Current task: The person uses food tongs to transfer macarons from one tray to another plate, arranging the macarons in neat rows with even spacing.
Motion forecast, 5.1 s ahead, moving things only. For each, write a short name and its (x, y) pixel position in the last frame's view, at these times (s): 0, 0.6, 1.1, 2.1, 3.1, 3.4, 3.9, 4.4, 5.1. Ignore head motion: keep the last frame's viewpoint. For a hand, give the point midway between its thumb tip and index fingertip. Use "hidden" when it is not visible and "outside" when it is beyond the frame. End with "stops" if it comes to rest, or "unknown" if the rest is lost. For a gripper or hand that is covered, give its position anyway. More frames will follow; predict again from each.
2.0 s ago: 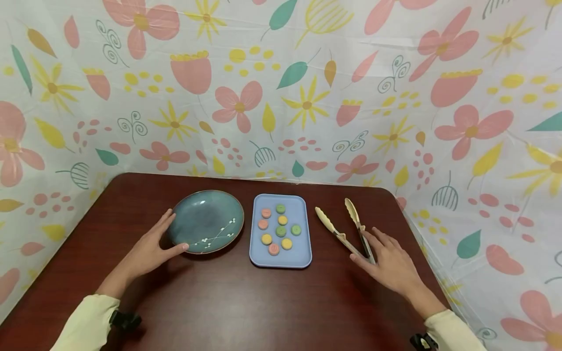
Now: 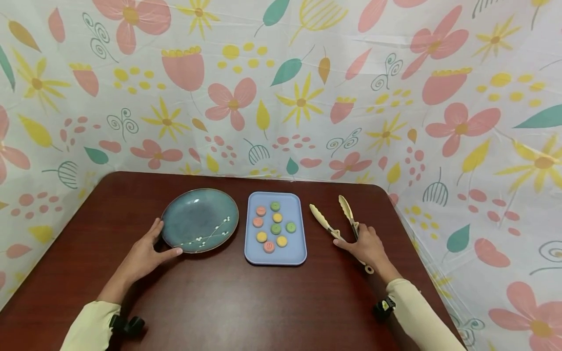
cream-tipped food tongs: (344, 231) (349, 229) (354, 223) (332, 239) (318, 246) (318, 245) (317, 241) (297, 216) (252, 201)
yellow macaron: (282, 241) (282, 241) (282, 241) (282, 241) (282, 241) (282, 240) (280, 235) (259, 212) (218, 199)
right hand: (356, 233) (361, 233) (367, 232) (347, 242) (333, 248) (332, 249) (331, 244) (313, 219) (268, 204)

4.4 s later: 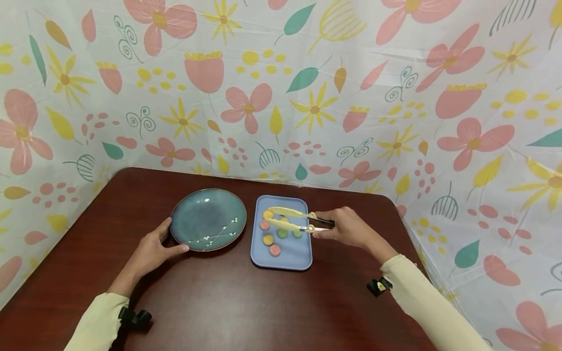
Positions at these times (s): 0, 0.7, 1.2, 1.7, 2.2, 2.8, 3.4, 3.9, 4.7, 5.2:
cream-tipped food tongs: (306, 221) (261, 204) (239, 200) (232, 201) (229, 201) (265, 189) (304, 215) (312, 245) (311, 257) (311, 258)
yellow macaron: (268, 214) (228, 200) (208, 198) (201, 199) (202, 206) stops
right hand: (321, 225) (276, 207) (255, 202) (246, 203) (243, 204) (279, 193) (319, 219) (327, 249) (326, 260) (324, 262)

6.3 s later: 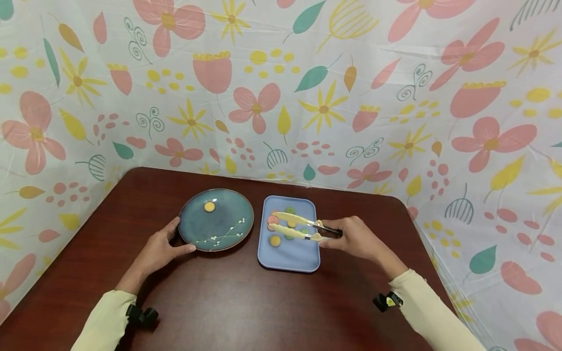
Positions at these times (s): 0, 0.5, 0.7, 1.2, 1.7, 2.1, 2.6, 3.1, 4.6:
cream-tipped food tongs: (312, 228) (285, 207) (273, 206) (260, 205) (254, 207) (252, 208) (268, 202) (310, 205) (339, 241)
pink macaron: (273, 219) (249, 202) (239, 202) (228, 202) (224, 204) stops
right hand: (326, 234) (301, 211) (289, 209) (274, 208) (268, 209) (266, 209) (283, 205) (325, 208) (355, 246)

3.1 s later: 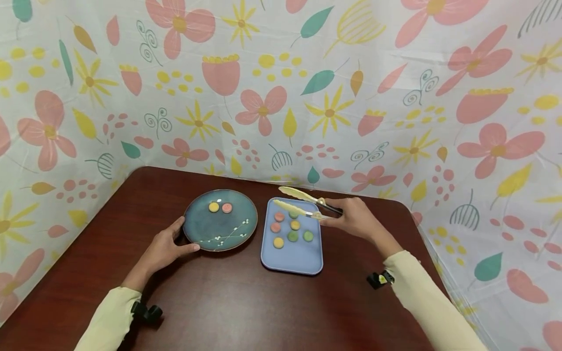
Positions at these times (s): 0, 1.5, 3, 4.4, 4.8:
cream-tipped food tongs: (314, 208) (343, 245) (317, 213) (267, 210) (267, 210)
green macaron: (308, 236) (308, 236) (282, 204) (239, 208) (239, 207)
right hand: (329, 211) (358, 250) (330, 218) (283, 214) (284, 213)

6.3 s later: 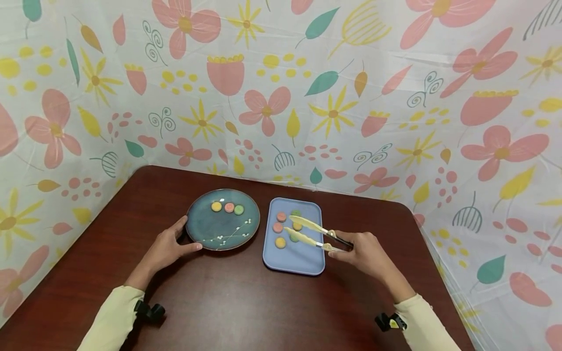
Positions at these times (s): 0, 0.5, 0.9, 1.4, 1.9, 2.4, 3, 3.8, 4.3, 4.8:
cream-tipped food tongs: (324, 237) (318, 252) (316, 253) (314, 253) (315, 251) (308, 230) (262, 211) (242, 214) (241, 216) (251, 210)
yellow macaron: (280, 242) (280, 242) (280, 242) (280, 242) (281, 239) (272, 221) (228, 208) (212, 213) stops
right hand: (338, 243) (334, 256) (331, 257) (328, 257) (329, 256) (322, 235) (279, 215) (258, 218) (256, 220) (267, 214)

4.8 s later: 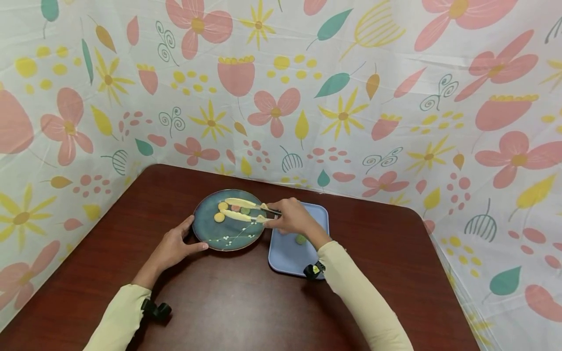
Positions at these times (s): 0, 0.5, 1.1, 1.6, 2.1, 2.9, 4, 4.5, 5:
cream-tipped food tongs: (257, 212) (298, 211) (318, 230) (317, 238) (316, 238) (317, 235) (280, 213) (267, 215) (264, 219)
pink macaron: (284, 230) (284, 230) (284, 230) (284, 230) (284, 229) (286, 223) (246, 207) (235, 212) (234, 216)
right hand: (273, 215) (312, 216) (335, 235) (333, 244) (331, 243) (333, 240) (296, 218) (284, 219) (280, 223)

